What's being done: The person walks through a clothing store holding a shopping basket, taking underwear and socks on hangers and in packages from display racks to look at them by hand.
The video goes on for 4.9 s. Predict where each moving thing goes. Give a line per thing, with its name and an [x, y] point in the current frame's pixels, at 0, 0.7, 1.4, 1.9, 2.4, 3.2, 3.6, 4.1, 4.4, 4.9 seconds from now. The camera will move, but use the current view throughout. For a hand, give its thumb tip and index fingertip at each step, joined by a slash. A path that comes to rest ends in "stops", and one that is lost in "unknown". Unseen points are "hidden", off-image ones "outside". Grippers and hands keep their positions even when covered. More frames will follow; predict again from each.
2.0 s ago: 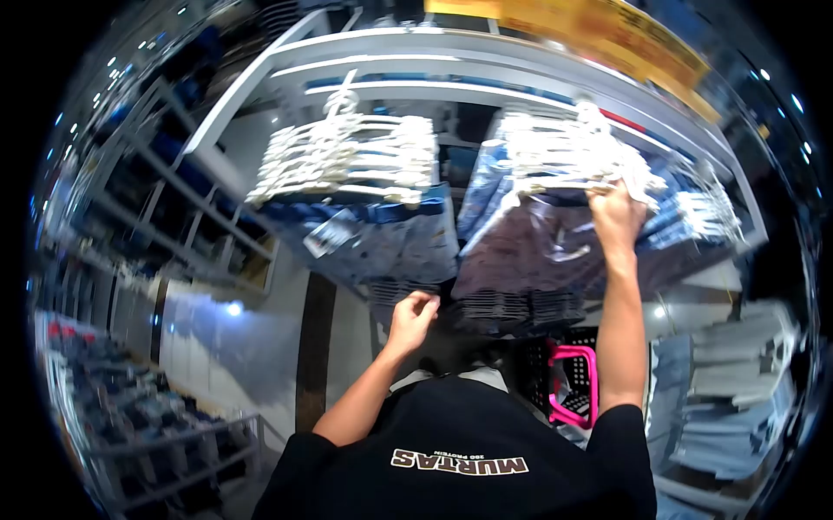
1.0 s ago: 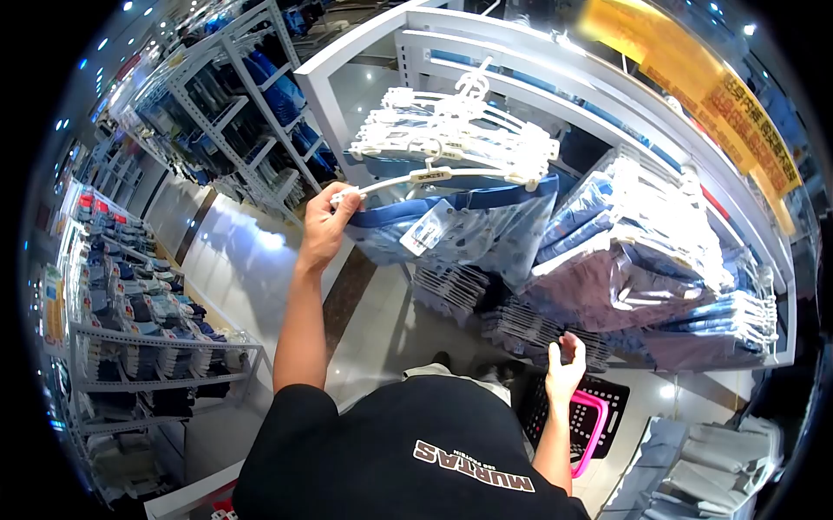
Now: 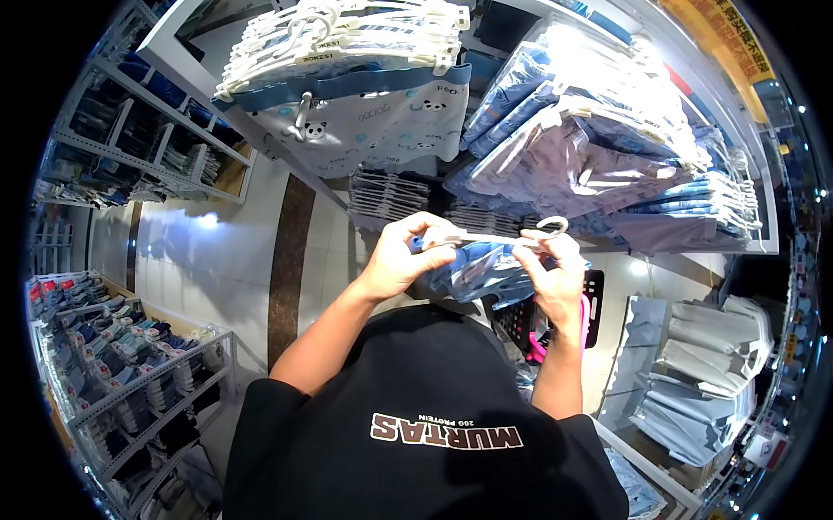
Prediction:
blue patterned underwear on hanger: [479, 266] [497, 239] [465, 218] [369, 151] [351, 135] [361, 139] stops
black shopping basket with pink handle: [547, 318] [547, 318] [547, 318] [547, 318] [547, 318] [552, 305] [551, 309] [558, 311] [544, 313] [519, 317]
left hand: [456, 249]/[452, 238] [449, 264]/[444, 260] [437, 253]/[433, 249] [351, 237]/[353, 243] [392, 263]/[390, 261] [356, 297]/[352, 303] [401, 270]/[401, 273] [354, 349]/[352, 354] [381, 321]/[380, 324] [366, 342]/[365, 346]
right hand: [516, 252]/[526, 236] [577, 233]/[580, 225] [511, 202]/[522, 179] [334, 72]/[351, 5] [327, 93]/[313, 39] [574, 302]/[592, 295] [573, 295]/[583, 290] [565, 291]/[572, 290] [554, 296]/[554, 292] [518, 313]/[517, 304]

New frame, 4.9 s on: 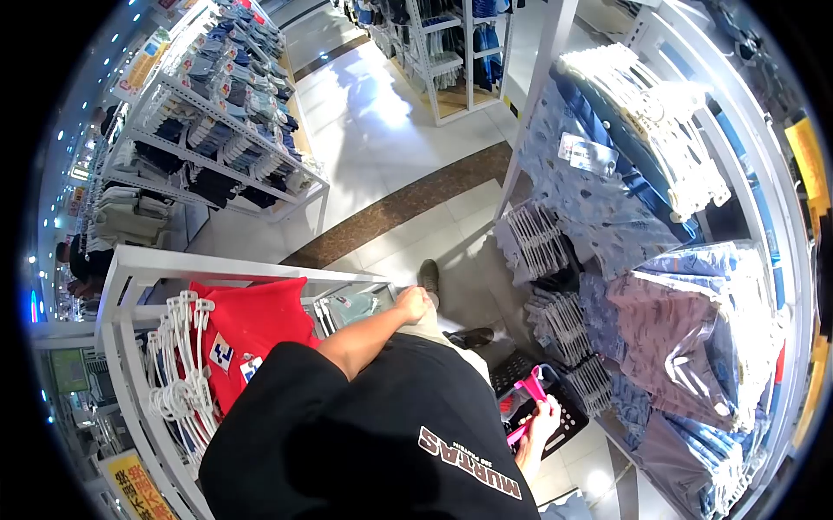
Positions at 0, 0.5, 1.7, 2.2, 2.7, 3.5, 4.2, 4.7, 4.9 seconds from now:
black shopping basket with pink handle: [536, 406] [499, 358] hidden [525, 248] [477, 195] [411, 170] [417, 130] [365, 95] [355, 83]
left hand: [429, 302]/[424, 303] [432, 255]/[428, 256] [387, 153]/[385, 158] [370, 137]/[368, 144] [345, 124]/[344, 131] [291, 144]/[290, 149] [333, 88]/[333, 93] [318, 76]/[318, 80] [310, 79]/[309, 84]
right hand: [541, 401]/[546, 396] [527, 377]/[531, 373] [545, 273]/[543, 275] [544, 244]/[542, 249] [492, 183]/[495, 190] [449, 157]/[455, 160] [407, 108]/[417, 123] [385, 79]/[383, 83] [379, 65]/[375, 69]

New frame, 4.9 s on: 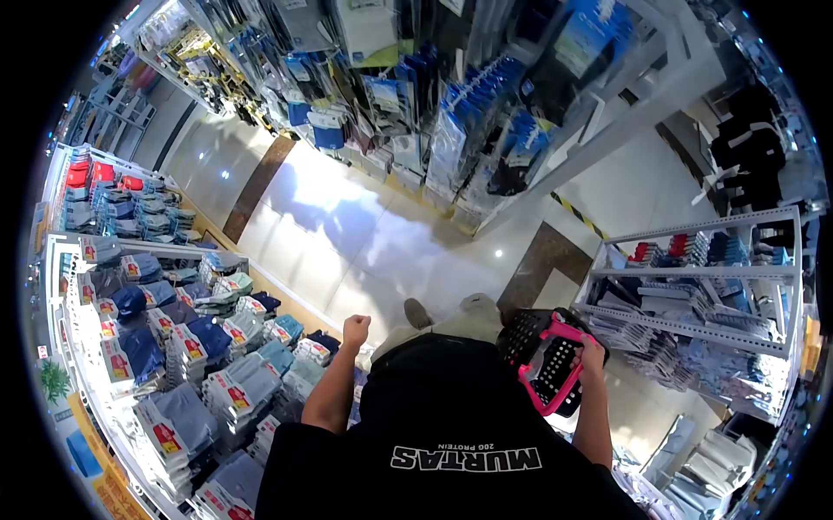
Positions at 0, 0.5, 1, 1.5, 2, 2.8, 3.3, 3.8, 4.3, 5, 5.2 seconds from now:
black shopping basket with pink handle: [549, 357] [533, 331] [531, 304] [484, 294] stops
black socks in blue package: hidden [570, 65] [570, 65] [570, 65] [529, 71] [396, 122] [381, 114] [365, 130] [551, 76] [523, 20] [523, 20]
left hand: [369, 318]/[368, 322] [361, 293]/[361, 298] [361, 216]/[360, 221] [371, 194]/[369, 199] [357, 179]/[359, 185] [361, 116]/[373, 107] [367, 121]/[377, 131] [357, 132]/[353, 147] [355, 172]/[362, 180] [333, 169]/[339, 177] [332, 170]/[340, 178]
right hand: [584, 335]/[581, 341] [553, 298]/[554, 303] [543, 264]/[556, 266] [556, 83]/[580, 89] [545, 86]/[551, 72] [405, 129]/[375, 125] [409, 127]/[404, 135] [407, 127]/[416, 124] [602, 79]/[612, 78] [458, 41]/[495, 38] [434, 40]/[447, 47]

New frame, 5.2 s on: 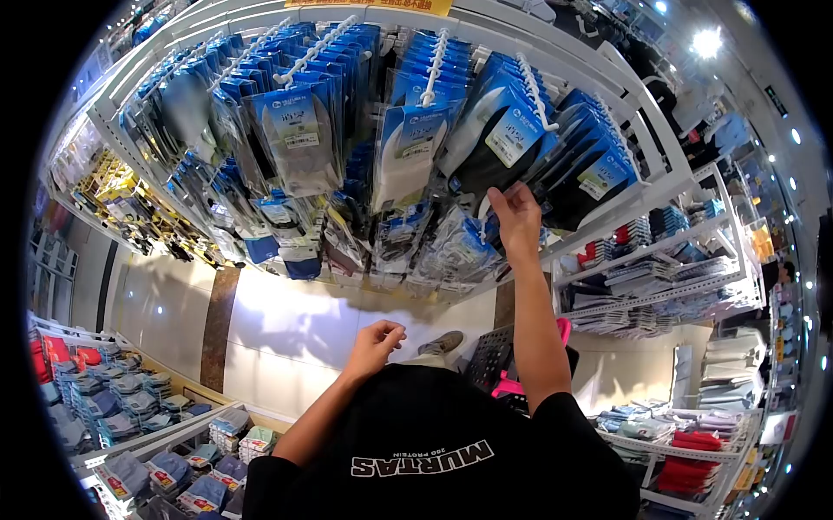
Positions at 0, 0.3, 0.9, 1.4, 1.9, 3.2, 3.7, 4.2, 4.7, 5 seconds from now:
black socks in blue package: [498, 153] [512, 184] [516, 295] [462, 313] [531, 209] [498, 150] stops
gray socks in blue package: [462, 253] [462, 253] [462, 253] [462, 253] [462, 253] [462, 253] [466, 305] [485, 318] [483, 301] [487, 284]
left hand: [400, 330]/[402, 333] [396, 329]/[397, 332] [441, 315]/[441, 305] [447, 310]/[446, 309] [409, 319]/[411, 320] [411, 324]/[412, 328] [430, 320]/[426, 306] [487, 350]/[482, 325] [441, 345]/[440, 333] [386, 339]/[382, 333]
right hand: [492, 192]/[500, 196] [526, 202]/[525, 202] [514, 291]/[501, 310] [467, 317]/[435, 338] [545, 211]/[536, 218] [478, 268]/[484, 260] [497, 289]/[492, 289] [491, 310]/[470, 306] [506, 290]/[496, 291] [505, 280]/[503, 281]

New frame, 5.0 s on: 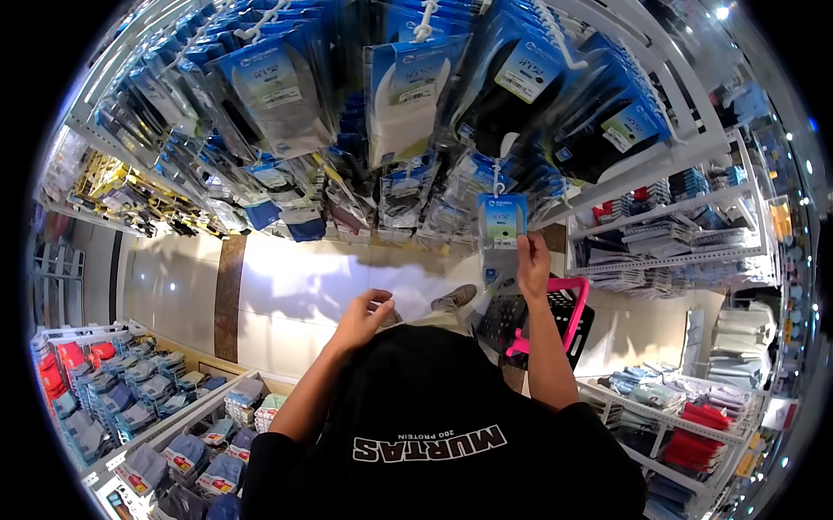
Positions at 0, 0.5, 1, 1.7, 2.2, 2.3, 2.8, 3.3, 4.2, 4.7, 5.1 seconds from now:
black shopping basket with pink handle: [540, 325] [540, 325] [540, 325] [540, 325] [540, 325] [540, 325] [540, 325] [535, 323] [516, 323] [551, 317] [575, 314]
gray socks in blue package: [502, 243] [479, 198] [479, 198] [479, 198] [479, 198] [479, 198] [479, 198] [479, 198] [479, 198] hidden hidden
white socks in blue package: [406, 101] [406, 101] [456, 161] [478, 284] [476, 160] [467, 130] [414, 89] stops
left hand: [393, 304]/[389, 297] [369, 178]/[344, 145] [424, 203]/[416, 201] [463, 326]/[462, 317] [396, 307]/[395, 309] [396, 312]/[396, 311] [380, 314]/[379, 313] [327, 363]/[324, 367] [328, 358]/[330, 361] [368, 294]/[366, 295] [476, 274]/[471, 271]
right hand: [521, 237]/[519, 238] [497, 218]/[502, 215] [486, 264]/[486, 260] [477, 257]/[447, 275] [492, 138]/[488, 139] [482, 110]/[480, 110] [455, 166]/[468, 151] [582, 305]/[593, 307] [550, 323]/[553, 323] [531, 323]/[535, 322] [536, 321]/[541, 319]

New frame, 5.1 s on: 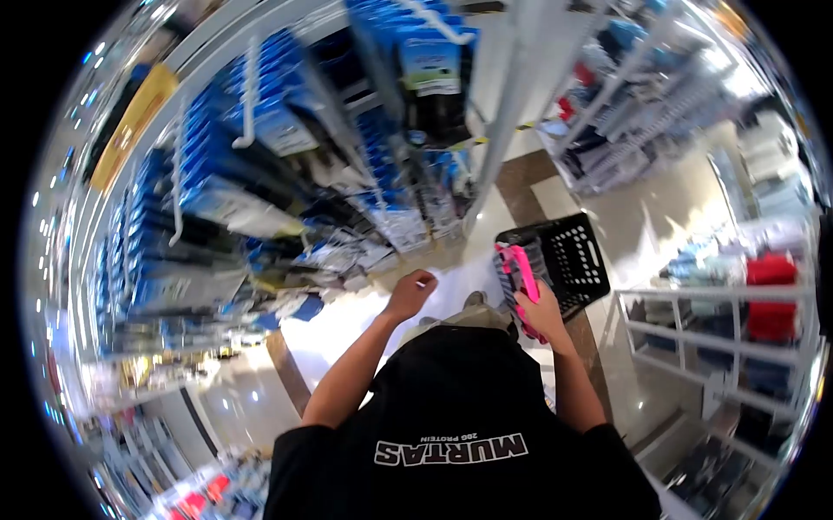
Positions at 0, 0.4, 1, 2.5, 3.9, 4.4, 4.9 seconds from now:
black shopping basket with pink handle: [549, 270] [545, 266] [513, 308] [304, 407] [249, 403] [159, 447] [159, 447]
white socks in blue package: hidden hidden hidden [137, 310] [154, 308] [159, 360] [191, 382]
left hand: [436, 284]/[433, 281] [377, 361]/[374, 365] [382, 372]/[381, 373] [340, 438]/[346, 440] [144, 366]/[140, 350] [151, 408]/[149, 402] [187, 429]/[188, 421]
right hand: [517, 295]/[526, 287] [513, 288]/[517, 286] [488, 317]/[490, 313] [337, 366]/[354, 361] [284, 369]/[306, 374] [190, 385]/[194, 378] [167, 396]/[171, 391]

